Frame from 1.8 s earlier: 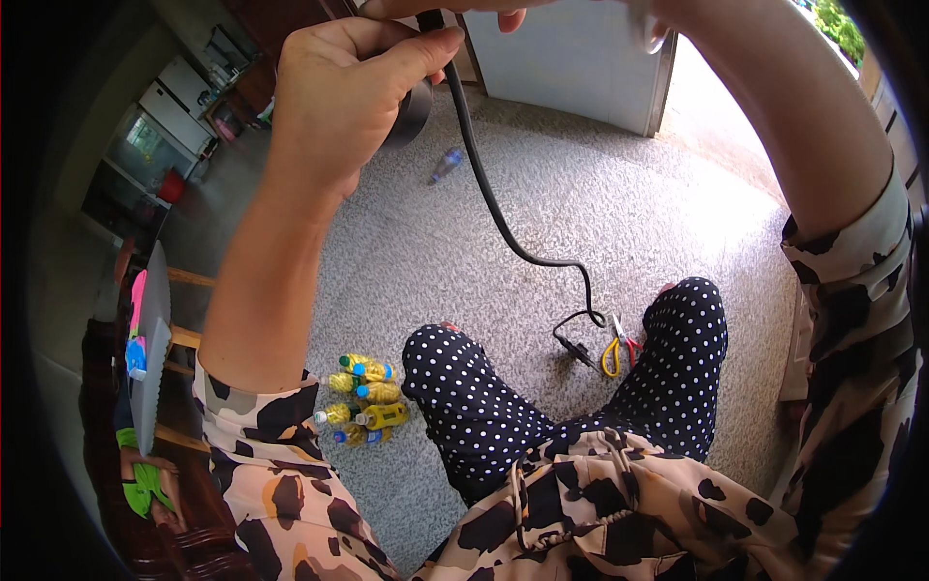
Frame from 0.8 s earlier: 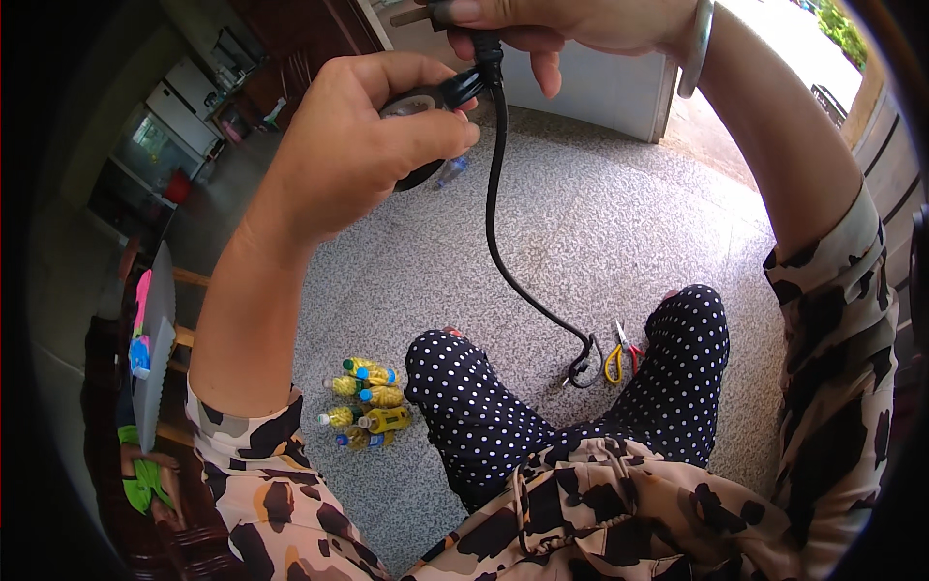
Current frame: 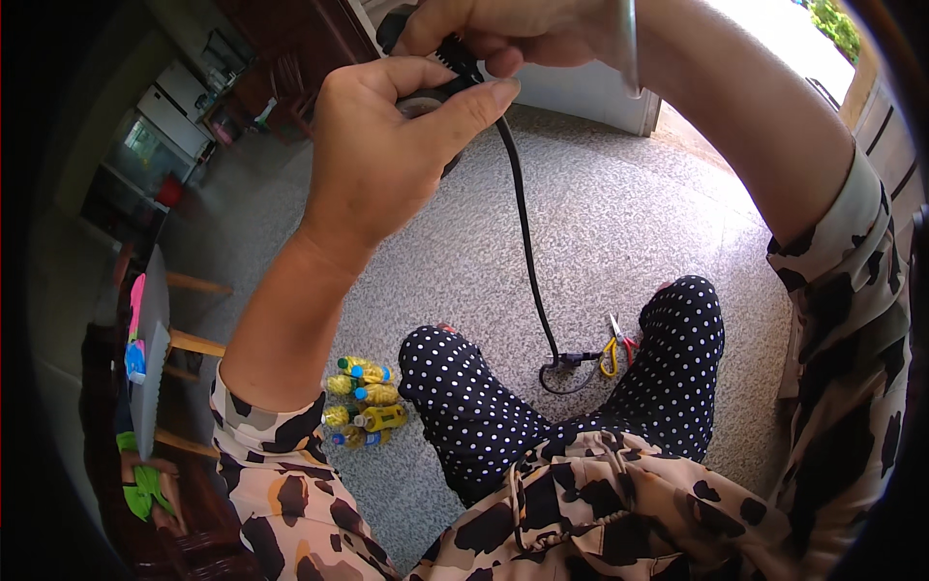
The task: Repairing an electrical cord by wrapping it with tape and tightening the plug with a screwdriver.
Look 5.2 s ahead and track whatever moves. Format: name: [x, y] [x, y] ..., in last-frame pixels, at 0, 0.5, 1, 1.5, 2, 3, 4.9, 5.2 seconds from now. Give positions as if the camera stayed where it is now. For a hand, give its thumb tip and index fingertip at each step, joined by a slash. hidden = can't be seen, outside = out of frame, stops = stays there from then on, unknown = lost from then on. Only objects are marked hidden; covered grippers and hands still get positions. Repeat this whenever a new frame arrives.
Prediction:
black power cord with plugs: [528, 261] [545, 208] [520, 229] [478, 278] [501, 276] [474, 283] [545, 254] [523, 287]
roll of black electrical tape: [427, 119] [408, 138] [413, 116] [396, 152] [417, 141] [433, 139] [444, 196] [441, 186]
left hand: [505, 97]/[491, 92] [477, 108]/[469, 101] [463, 109]/[447, 117] [460, 99]/[457, 111] [484, 133]/[471, 96] [484, 115]/[464, 122] [481, 147]/[480, 154] [486, 176]/[482, 165]
right hand: [418, 52]/[423, 53] outside [430, 28]/[449, 9] [461, 0]/outside [466, 48]/[455, 28] [413, 57]/[433, 67] [467, 36]/[460, 83] [446, 85]/[451, 92]

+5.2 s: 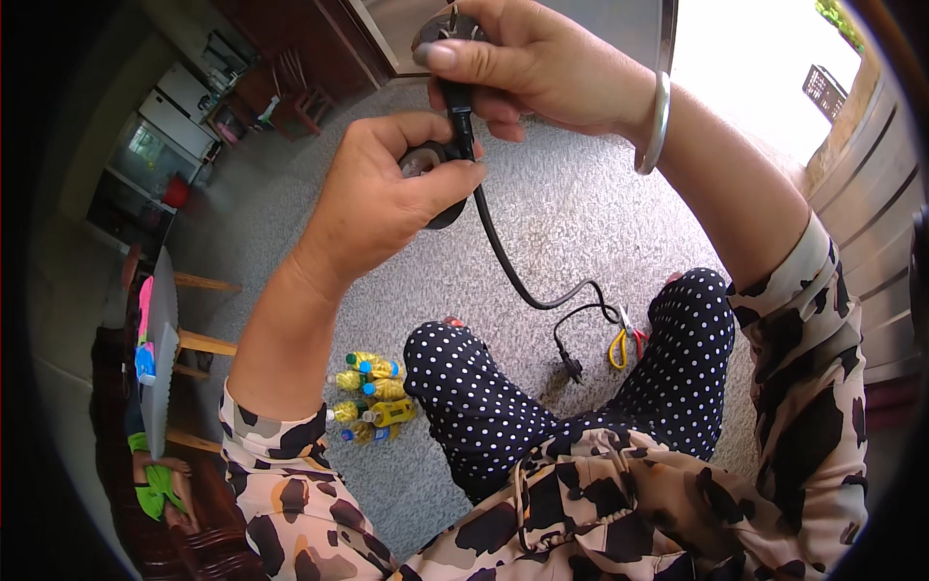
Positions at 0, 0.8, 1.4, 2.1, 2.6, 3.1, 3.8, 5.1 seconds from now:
black power cord with plugs: [520, 288] [544, 302] [552, 290] [553, 288] [539, 255] [500, 213] [528, 212] [551, 227]
roll of black electrical tape: [433, 183] [459, 253] [465, 248] [469, 203] [428, 196] [471, 247] [503, 224] [516, 234]
left hand: [479, 171]/[475, 160] [491, 268]/[501, 235] [493, 265]/[502, 234] [510, 160]/[496, 187] [463, 161]/[458, 192] [477, 200]/[477, 211] [502, 187]/[513, 196] [519, 214]/[524, 212]
right hand: [429, 77]/[439, 84] [526, 127]/[504, 114] [468, 152]/[468, 114] [402, 154]/[455, 145] [496, 151]/[467, 177] [499, 217]/[497, 217] [527, 221]/[529, 215] [537, 212]/[532, 208]

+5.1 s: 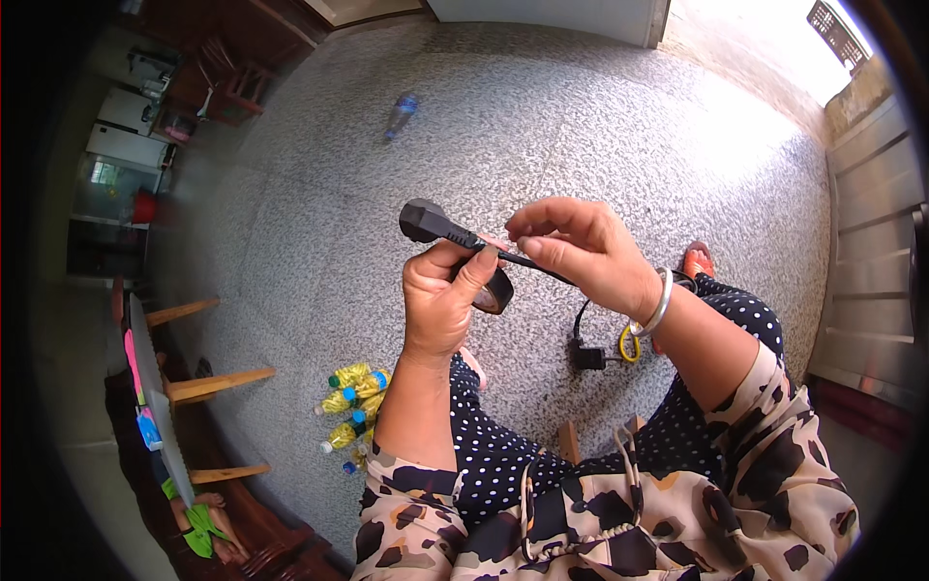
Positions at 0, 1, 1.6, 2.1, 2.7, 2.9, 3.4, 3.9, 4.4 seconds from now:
black power cord with plugs: [544, 270] [563, 300] [556, 301] [555, 325] [524, 308] [531, 304] [529, 314] [541, 295] [534, 282]
roll of black electrical tape: [489, 288] [505, 314] [470, 307] [456, 306] [452, 293] [453, 287] [449, 304] [455, 293] [446, 303]
scissors with yellow and red handles: [633, 338] [633, 338] [633, 338] [633, 338] [639, 323] [640, 322] [639, 321] [678, 248] [566, 344]
left hand: [490, 254]/[497, 246] [518, 284]/[521, 269] [475, 270]/[477, 261] [457, 272]/[460, 264] [446, 264]/[456, 255] [449, 256]/[458, 248] [447, 272]/[454, 263] [452, 257]/[464, 249] [437, 261]/[449, 262]
right hand: [519, 252]/[510, 233] [510, 236]/[504, 239] [584, 174]/[577, 175] [683, 309]/[682, 312] [648, 336]/[662, 329] [640, 333]/[661, 327] [635, 344]/[657, 325] [677, 241]/[674, 250] [604, 354]/[571, 312]

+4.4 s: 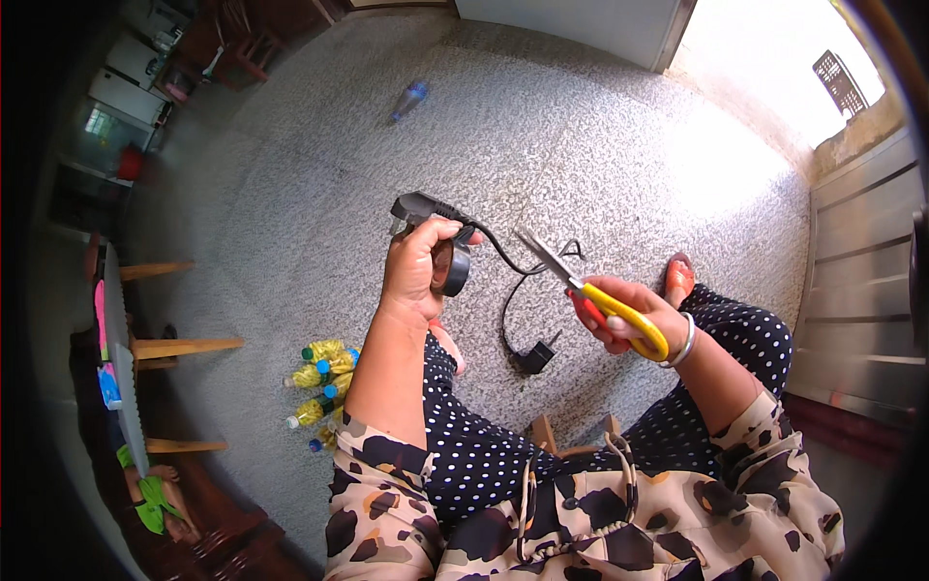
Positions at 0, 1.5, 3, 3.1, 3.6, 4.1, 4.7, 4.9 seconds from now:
black power cord with plugs: [523, 272] [514, 283] [535, 200] [535, 200] [535, 200] [535, 200] [516, 216] [489, 268]
roll of black electrical tape: [450, 267] [463, 275] [461, 250] [467, 249] [631, 261] [656, 242] stops
scissors with yellow and red handles: [588, 292] [564, 289] [619, 345] stops
left hand: [447, 224]/[458, 227] [453, 224]/[467, 225] [439, 223]/[454, 219] [448, 223]/[462, 221] [483, 237]/[486, 232] [500, 248]/[494, 230] [491, 240]/[488, 242] [425, 227]/[457, 243]
right hand: [606, 324]/[572, 286] [551, 336]/[537, 292] [517, 284]/[495, 257] [499, 284]/[474, 254] [625, 269]/[634, 268] [591, 264]/[597, 259] [521, 222]/[515, 226] [501, 283]/[492, 281]

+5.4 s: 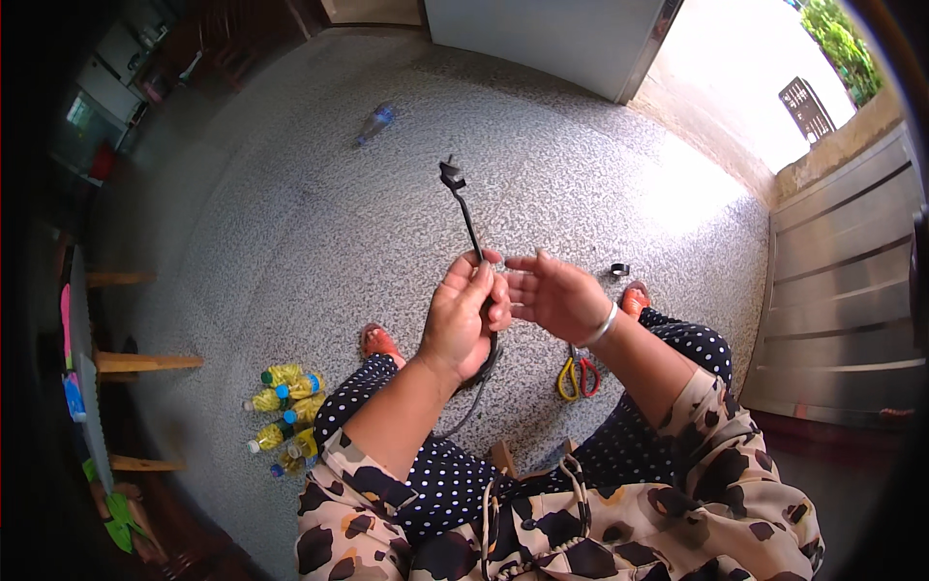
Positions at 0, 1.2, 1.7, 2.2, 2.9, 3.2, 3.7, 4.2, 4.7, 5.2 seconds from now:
black power cord with plugs: [491, 327] [541, 378] [549, 375] [559, 363] [539, 376] [534, 370] [545, 359] [543, 354] [524, 362] [549, 336]
left hand: [486, 269]/[495, 263] [549, 304]/[556, 296] [543, 259]/[565, 277] [561, 263]/[568, 280] [544, 256]/[531, 268] [542, 262]/[534, 269] [537, 254]/[563, 250] [533, 248]/[539, 251] [539, 251]/[538, 269] [548, 262]/[560, 271]
right hand: [536, 255]/[504, 266] [593, 230]/[542, 198] [585, 212]/[558, 209] [589, 209]/[565, 206] [555, 207]/[548, 196] [559, 196]/[551, 191] [582, 196]/[554, 195] [561, 203]/[537, 199] [548, 218]/[525, 210] [551, 228]/[530, 233]

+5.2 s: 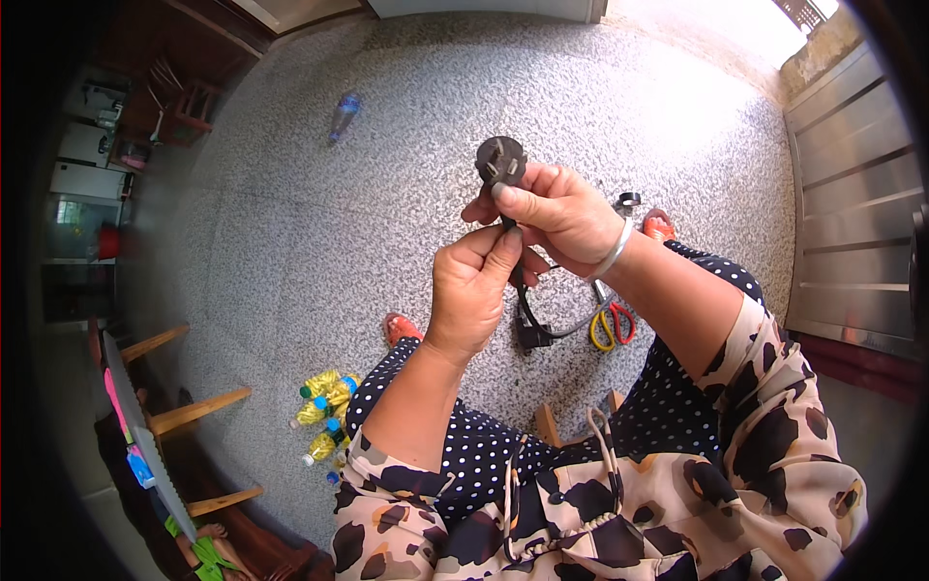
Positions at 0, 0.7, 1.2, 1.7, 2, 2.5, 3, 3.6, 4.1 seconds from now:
black power cord with plugs: [531, 318] [532, 312] [507, 302] [474, 310] [474, 305] [459, 300] [500, 300] [463, 241] [466, 262]
left hand: [512, 233]/[533, 237] [501, 239]/[536, 246] [504, 237]/[517, 239] [433, 212]/[487, 224] [436, 214]/[473, 215] [457, 217]/[481, 223] [498, 233]/[523, 229] [383, 204]/[433, 189] [408, 220]/[439, 215]
right hand: [502, 194]/[483, 204] [532, 171]/[493, 207] [508, 174]/[469, 209] [516, 163]/[477, 212] [521, 163]/[472, 206] [516, 170]/[479, 205] [514, 177]/[486, 207] [468, 255]/[468, 261] [481, 258]/[474, 281]

